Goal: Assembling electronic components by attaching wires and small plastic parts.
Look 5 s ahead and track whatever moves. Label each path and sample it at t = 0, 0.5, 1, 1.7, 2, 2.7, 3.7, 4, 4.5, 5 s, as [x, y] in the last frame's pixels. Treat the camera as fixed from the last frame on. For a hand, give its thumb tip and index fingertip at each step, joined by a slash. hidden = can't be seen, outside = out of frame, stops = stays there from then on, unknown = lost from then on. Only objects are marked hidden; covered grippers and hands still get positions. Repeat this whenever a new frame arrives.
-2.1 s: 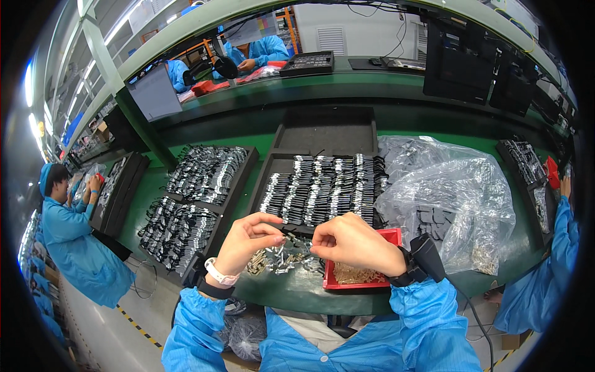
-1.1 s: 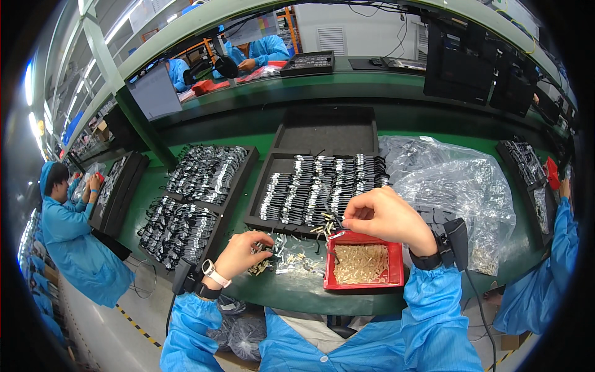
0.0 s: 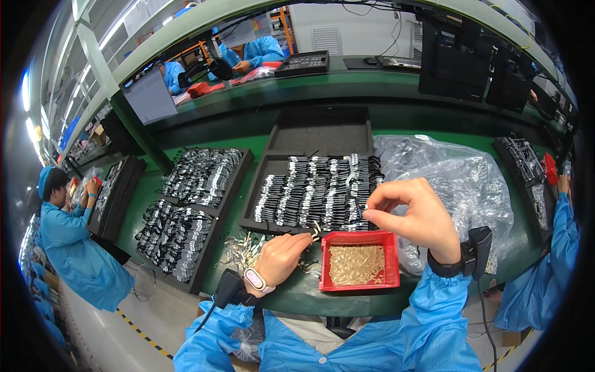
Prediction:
small tangle of flex cables: [313, 232] [287, 261] hidden hidden hidden hidden hidden hidden hidden hidden
black flex cable with gold tip: hidden [323, 226] [323, 226] [322, 226] [327, 219] [311, 219] [281, 241] [265, 243] [266, 247] hidden
left hand: [303, 247]/[310, 230] [283, 255]/[285, 241] [314, 244]/[314, 230] [327, 230]/[324, 216] [334, 225]/[325, 210] [318, 223]/[314, 216] [282, 235]/[280, 229] [256, 234]/[259, 232] [240, 235]/[240, 230] [355, 226]/[355, 210]

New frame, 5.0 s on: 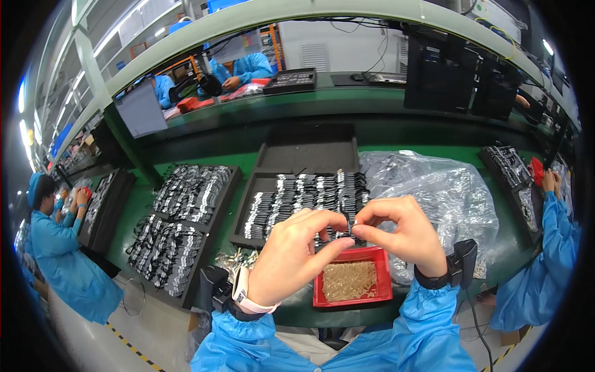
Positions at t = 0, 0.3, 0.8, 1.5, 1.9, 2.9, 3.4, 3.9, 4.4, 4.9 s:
black flex cable with gold tip: [351, 226] [363, 206] [362, 194] [383, 194] [373, 211] [367, 218] [371, 223] [427, 198] [501, 183] [508, 188]
left hand: [342, 241]/[341, 226] [360, 220]/[357, 213] [357, 202]/[357, 192] [358, 187]/[358, 173] [360, 216]/[364, 203] [359, 216]/[362, 212] [359, 222]/[360, 220] [367, 246]/[366, 243] [400, 260]/[404, 253] [405, 266]/[416, 251]
right hand: [358, 229]/[360, 225] [372, 215]/[371, 212] [380, 203]/[375, 190] [403, 189]/[400, 181] [377, 218]/[377, 199] [376, 217]/[376, 208] [375, 230]/[377, 218] [419, 209]/[430, 196] [495, 186]/[503, 179] [506, 193]/[508, 187]

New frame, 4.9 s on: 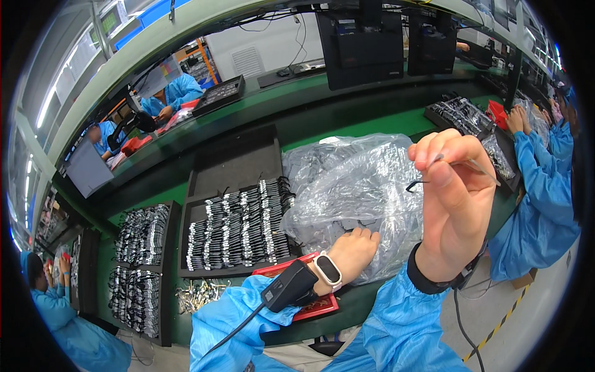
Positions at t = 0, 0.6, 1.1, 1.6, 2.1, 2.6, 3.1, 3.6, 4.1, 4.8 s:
black flex cable with gold tip: [437, 163] [388, 163] [302, 204] [273, 215] [265, 241] [268, 241] [268, 238] [266, 238] [261, 232] [262, 233]
gray plastic plate: hidden [323, 234] [269, 217] [249, 226] [233, 229] [238, 235] [242, 233] [243, 232] [242, 233] [238, 238]
left hand: [363, 259]/[370, 241] [316, 238]/[313, 232] [270, 215]/[266, 210] [243, 228]/[242, 235] [238, 247]/[220, 226] [239, 247]/[220, 230] [253, 254]/[227, 232] [256, 256]/[232, 234] [243, 250]/[229, 228] [248, 258]/[226, 236]
right hand: [435, 171]/[438, 159] [372, 177]/[385, 155] [296, 217]/[298, 201] [268, 233]/[270, 219] [264, 251]/[263, 240] [262, 259]/[260, 247] [261, 258]/[259, 246] [256, 258]/[260, 248] [256, 250]/[257, 239] [252, 256]/[257, 249]

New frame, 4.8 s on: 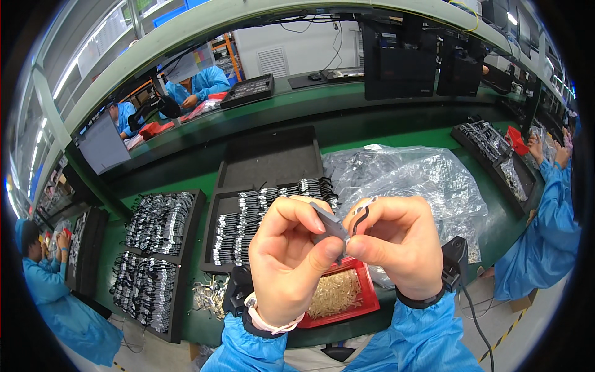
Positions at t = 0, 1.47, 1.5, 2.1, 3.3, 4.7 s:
black flex cable with gold tip: [356, 223] [334, 228] [333, 228] [330, 229] [320, 244] [344, 218]
gray plastic plate: [330, 228] [355, 246] [354, 246] [340, 257] [326, 278] [363, 239]
left hand: [343, 249]/[315, 226] [320, 236]/[327, 223] [321, 235]/[327, 222] [307, 228]/[303, 219] [309, 237]/[308, 226] [319, 242]/[335, 227]
right hand: [347, 246]/[346, 241] [349, 225]/[336, 220] [348, 227]/[335, 222] [342, 237]/[342, 223] [332, 259]/[331, 244] [360, 219]/[352, 207]

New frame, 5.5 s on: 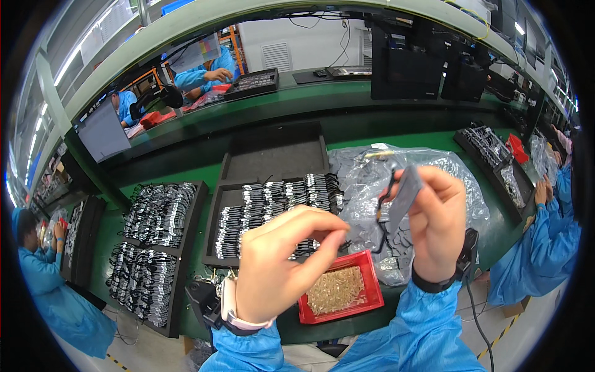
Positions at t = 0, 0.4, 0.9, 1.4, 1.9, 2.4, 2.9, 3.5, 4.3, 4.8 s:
black flex cable with gold tip: [381, 205] [424, 192] [413, 194] [364, 276] [351, 277] [361, 268] [364, 251] [366, 249] [345, 247] [339, 244]
gray plastic plate: [403, 198] [449, 181] [438, 189] [366, 252] [326, 255] [331, 251] [336, 250] [343, 249] [322, 252] [316, 247]
left hand: [334, 235]/[335, 225] [347, 275]/[352, 271] [347, 274]/[346, 269] [349, 247]/[377, 254] [316, 253]/[321, 248] [323, 258]/[324, 240] [331, 259]/[332, 241] [337, 260]/[337, 242] [344, 263]/[330, 238] [336, 256]/[329, 228]
right hand: [410, 182]/[396, 177] [458, 167]/[442, 156] [443, 177]/[433, 165] [389, 253]/[396, 245] [371, 265]/[376, 239] [352, 275]/[355, 251] [357, 269]/[361, 248] [355, 264]/[364, 247] [349, 272]/[356, 257] [343, 267]/[351, 247]

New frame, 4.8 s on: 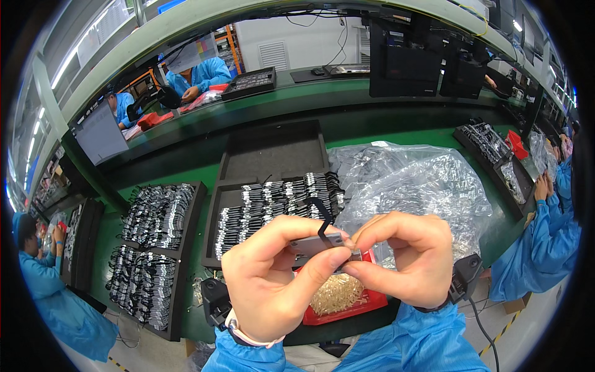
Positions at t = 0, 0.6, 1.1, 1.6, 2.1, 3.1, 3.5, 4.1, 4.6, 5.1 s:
black flex cable with gold tip: [342, 244] [344, 243] [340, 236] [336, 234] [304, 232] [340, 237] [349, 241] [365, 255] [400, 249] [405, 239]
gray plastic plate: [318, 247] [317, 243] [320, 239] [320, 242] [330, 234] [353, 233] [359, 232] [363, 235] [395, 234] [398, 222]
left hand: [339, 256]/[331, 228] [345, 258]/[334, 228] [336, 238]/[323, 222] [327, 233]/[317, 220] [312, 245]/[285, 220] [331, 243]/[328, 231] [345, 244]/[340, 230] [340, 242]/[339, 235] [339, 242]/[340, 240] [351, 270]/[354, 263]
right hand: [347, 267]/[354, 247] [349, 265]/[353, 245] [349, 257]/[356, 230] [345, 267]/[356, 228] [352, 250]/[369, 214] [352, 240]/[358, 220] [359, 238]/[363, 221] [363, 236]/[362, 223] [395, 235]/[388, 224] [403, 214]/[399, 204]

